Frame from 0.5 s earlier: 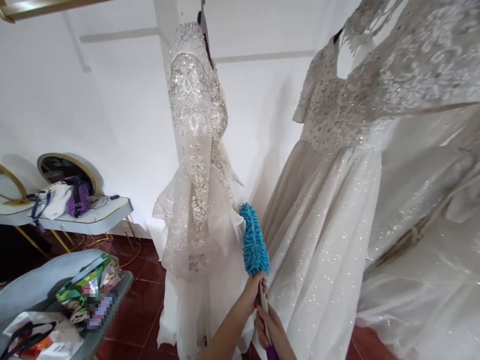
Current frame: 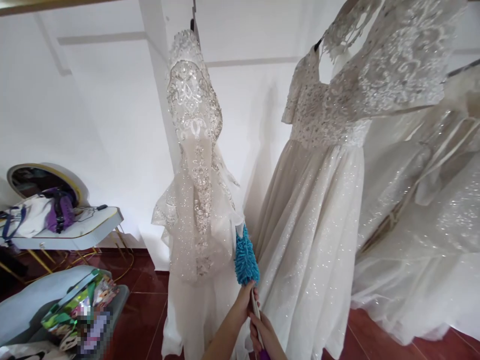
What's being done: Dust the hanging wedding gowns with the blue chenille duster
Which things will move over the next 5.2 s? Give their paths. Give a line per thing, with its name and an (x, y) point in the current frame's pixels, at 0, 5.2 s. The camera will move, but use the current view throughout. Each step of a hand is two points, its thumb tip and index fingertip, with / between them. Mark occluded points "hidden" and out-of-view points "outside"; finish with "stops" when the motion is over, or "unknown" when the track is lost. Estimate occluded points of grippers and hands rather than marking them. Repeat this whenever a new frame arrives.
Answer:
blue chenille duster: (247, 268) (155, 250)
left hand: (256, 279)/(255, 291) (159, 263)/(159, 272)

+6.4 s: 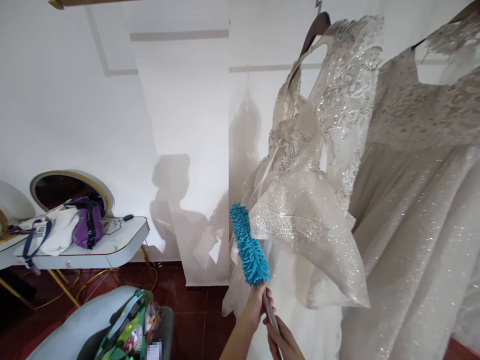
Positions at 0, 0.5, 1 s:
blue chenille duster: (253, 261) (240, 259) (250, 238)
left hand: (265, 279)/(268, 292) (252, 274)/(254, 287) (262, 258)/(265, 272)
right hand: (266, 318)/(264, 323) (252, 310)/(250, 313) (262, 297)/(257, 296)

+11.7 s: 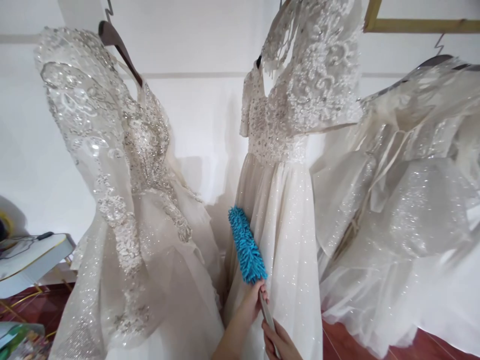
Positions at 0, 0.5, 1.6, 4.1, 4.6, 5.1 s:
blue chenille duster: (251, 260) (238, 261) (230, 279) (328, 208) (322, 239) (335, 211)
left hand: (266, 278)/(262, 286) (254, 277)/(251, 286) (246, 300)/(243, 309) (354, 224)/(350, 231) (343, 251)/(341, 257) (359, 225)/(354, 231)

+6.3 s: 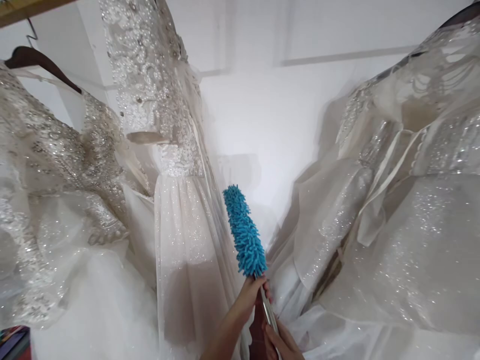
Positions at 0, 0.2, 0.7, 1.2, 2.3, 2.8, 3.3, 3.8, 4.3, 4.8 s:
blue chenille duster: (249, 250) (236, 238) (240, 269) (268, 273) (388, 221) (345, 241) (334, 238) (368, 217) (335, 260) hidden
left hand: (267, 276)/(265, 283) (253, 263)/(251, 268) (257, 294)/(255, 302) (288, 307)/(282, 310) (426, 249)/(415, 252) unknown
right hand: (263, 320)/(258, 320) (253, 314)/(249, 318) (254, 340)/(251, 343) (283, 358)/(276, 349) (427, 289)/(428, 296) (374, 288)/(373, 296) (362, 283)/(358, 289) (396, 269)/(392, 274) (365, 305)/(365, 316) unknown

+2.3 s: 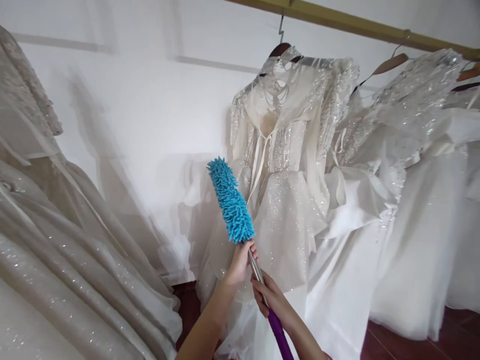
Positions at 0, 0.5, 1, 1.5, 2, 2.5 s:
blue chenille duster: (238, 220) (226, 240) (218, 239) (235, 217) (219, 260) hidden
right hand: (250, 277)/(252, 282) (236, 281)/(238, 287) (228, 280)/(229, 285) (243, 261)/(244, 265) (230, 300)/(234, 308) unknown

